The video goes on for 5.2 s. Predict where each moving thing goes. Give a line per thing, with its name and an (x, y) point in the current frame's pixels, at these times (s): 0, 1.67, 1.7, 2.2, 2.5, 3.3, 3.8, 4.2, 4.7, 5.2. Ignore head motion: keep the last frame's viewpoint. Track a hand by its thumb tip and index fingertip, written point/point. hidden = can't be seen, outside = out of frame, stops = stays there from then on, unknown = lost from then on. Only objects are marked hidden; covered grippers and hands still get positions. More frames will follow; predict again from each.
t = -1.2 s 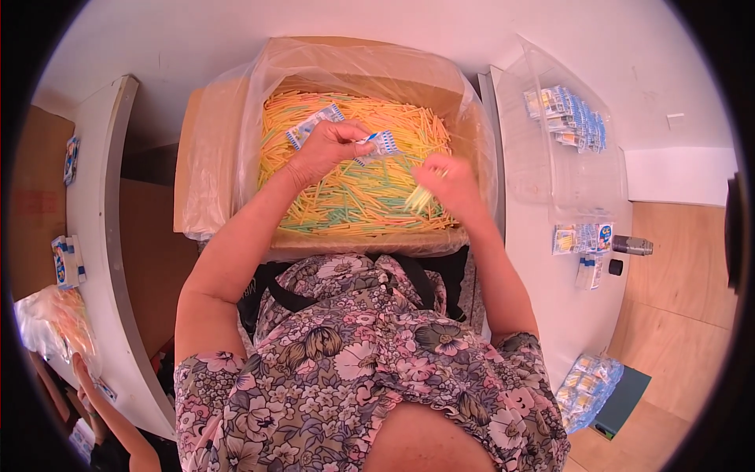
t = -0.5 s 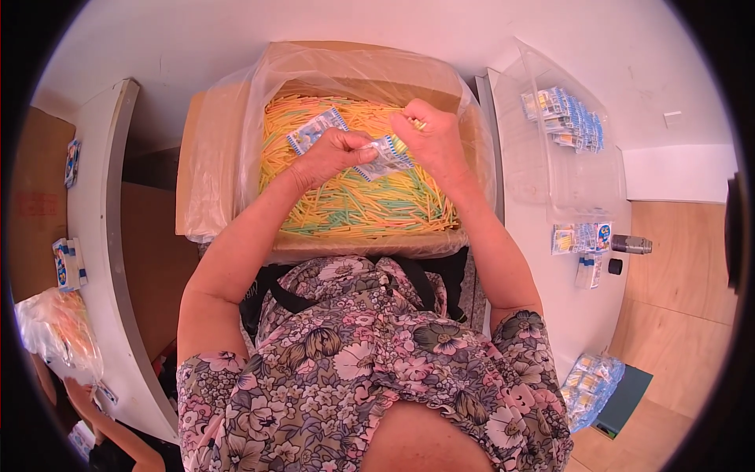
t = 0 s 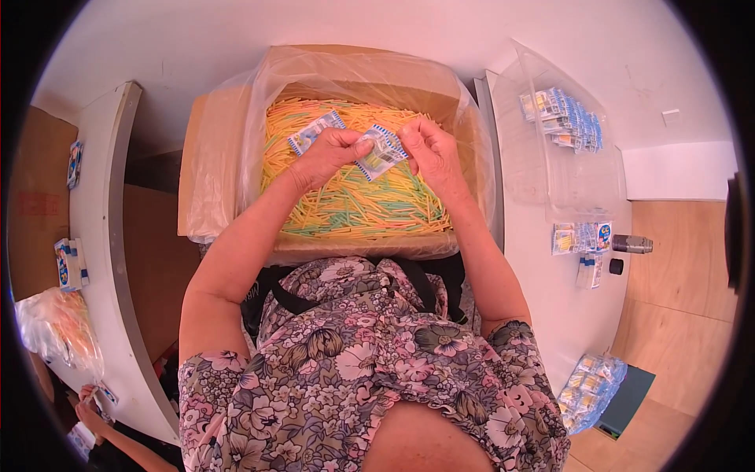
small blue-edged plastic packet: (381, 153) (382, 169) (397, 181) (557, 239) stops
bunch of thin colored sticks: hidden hidden hidden hidden hidden hidden hidden (402, 156) (386, 169) (386, 141)
left hand: (370, 145)/(379, 149) (344, 138)/(349, 144) (339, 136)/(341, 141) (314, 123)/(313, 120) (307, 135)/(305, 109) (305, 123)/(308, 101) (307, 120)/(307, 106) (309, 123)/(304, 111) (367, 162)/(374, 150) (373, 161)/(368, 164)
right hand: (403, 132)/(402, 140) (400, 173)/(406, 157) (413, 187)/(419, 171) (565, 239)/(571, 236) (579, 244)/(581, 242) (414, 186)/(423, 182) (406, 181)/(406, 176) (403, 166)/(415, 171) (394, 181)/(403, 180) (381, 145)/(390, 152)

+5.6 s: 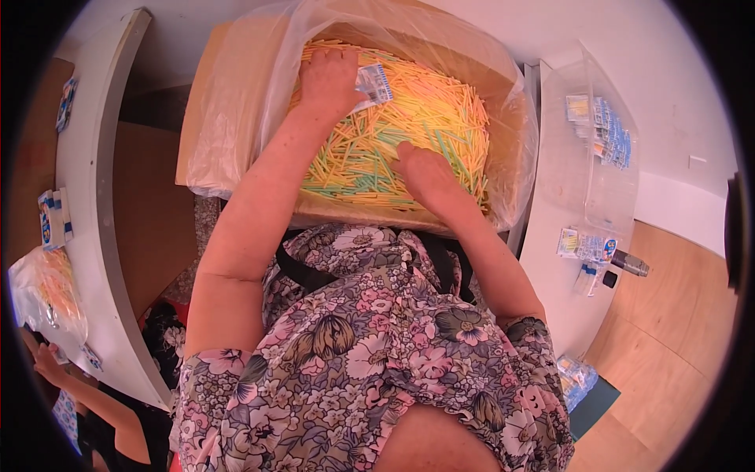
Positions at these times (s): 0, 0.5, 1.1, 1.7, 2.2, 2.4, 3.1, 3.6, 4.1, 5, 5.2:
small blue-edged plastic packet: (368, 87) (368, 87) (368, 87) (368, 87) (364, 68) (360, 70) (399, 130) (440, 183) (464, 215) (441, 153) (444, 150)
bunch of thin colored sticks: (399, 159) (404, 154) (412, 145) (432, 88) (434, 91) (433, 94) (457, 105) (458, 128) (462, 159) (454, 189) (454, 183)
left hand: (358, 89)/(349, 63) (340, 89)/(344, 65) (347, 84)/(347, 69) (348, 88)/(347, 73) (344, 75)/(345, 67) (341, 66)/(347, 55) (399, 108)/(395, 116) (438, 162)/(434, 166) (446, 187)/(448, 183) (426, 129)/(424, 136) (429, 131)/(427, 139)
right hand: (397, 163)/(408, 160) (414, 164)/(421, 163) (406, 141)/(403, 154) (427, 72)/(423, 76) (416, 80)/(422, 100) (414, 86)/(416, 106) (454, 81)/(448, 103) (425, 130)/(430, 99) (486, 150)/(460, 116) (447, 166)/(454, 172) (450, 157)/(454, 165)

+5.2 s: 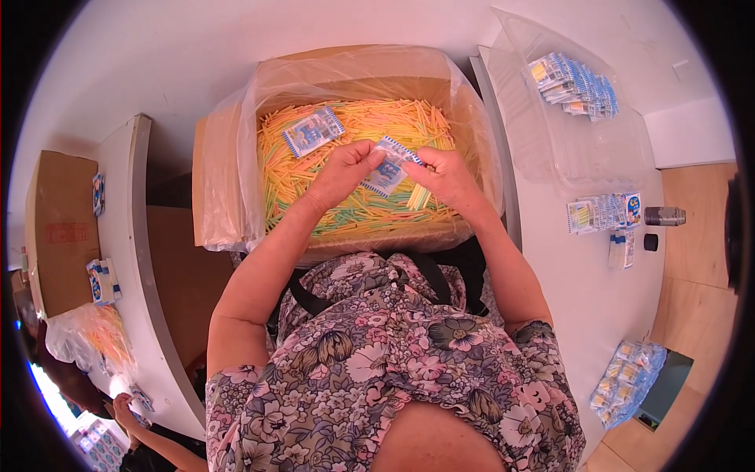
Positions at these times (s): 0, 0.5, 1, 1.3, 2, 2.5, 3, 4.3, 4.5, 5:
small blue-edged plastic packet: (388, 166) (388, 161) (392, 171) (394, 160) (577, 219) (575, 214) (575, 216) (565, 89) (538, 62) (531, 72)
bunch of thin colored sticks: (420, 194) (438, 196) (414, 155) (392, 164) hidden hidden hidden hidden hidden hidden
stack of filled blue-edged packets: (602, 212) (602, 212) (602, 212) (602, 212) (602, 212) (592, 209) (592, 212) (576, 85) (547, 68) (542, 69)
left hand: (381, 154)/(384, 162) (379, 160)/(380, 157) (384, 169)/(389, 162) (384, 157)/(388, 158) (358, 148)/(358, 146) (552, 227)/(552, 220) (560, 227)/(558, 219) (381, 151)/(375, 149) (361, 143)/(354, 143) (351, 131)/(345, 133)
right hand: (405, 171)/(416, 177) (422, 177)/(434, 181) (398, 129)/(417, 139) (406, 137)/(413, 134) (590, 218)/(592, 218) (602, 208)/(605, 211) (611, 206)/(614, 210) (583, 93)/(588, 87) (536, 64)/(550, 62) (531, 71)/(547, 59)

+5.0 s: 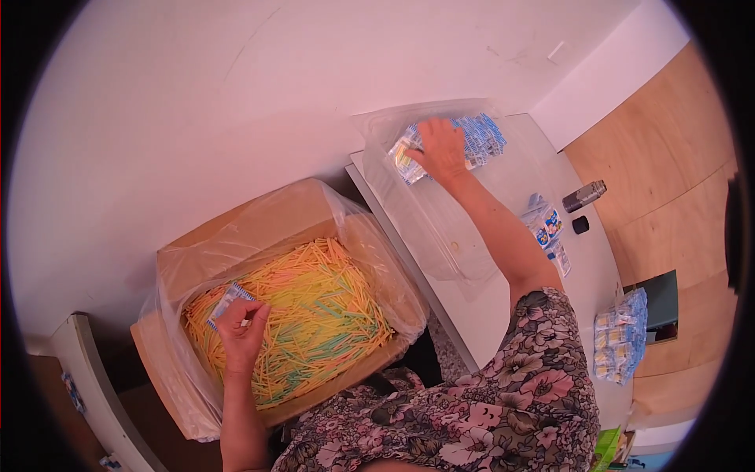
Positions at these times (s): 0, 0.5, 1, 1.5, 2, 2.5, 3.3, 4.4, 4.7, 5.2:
small blue-edged plastic packet: (408, 159) (390, 172) stops
stack of filled blue-edged packets: (419, 153) (403, 166) stops
small blue-edged plastic packet: (230, 306) (230, 306) (230, 306) (230, 306) (230, 306) (230, 306) (227, 303) (267, 312) (261, 305) (254, 299)
left hand: (266, 308)/(261, 310) (234, 295)/(232, 297) (226, 307)/(217, 309) (224, 324)/(212, 321) (229, 310)/(212, 300) (210, 302)/(208, 294) (217, 301)/(219, 302) (257, 298)/(260, 301) (255, 298)/(257, 301) (247, 293)/(248, 297)
right hand: (408, 155)/(420, 134) (404, 162)/(412, 136) (422, 194)/(424, 186) (413, 187)/(417, 180) (464, 217)/(461, 214) (302, 323)/(305, 316) (283, 307)/(286, 299) (269, 296)/(273, 289) (355, 322)/(351, 312) (361, 345)/(350, 335)

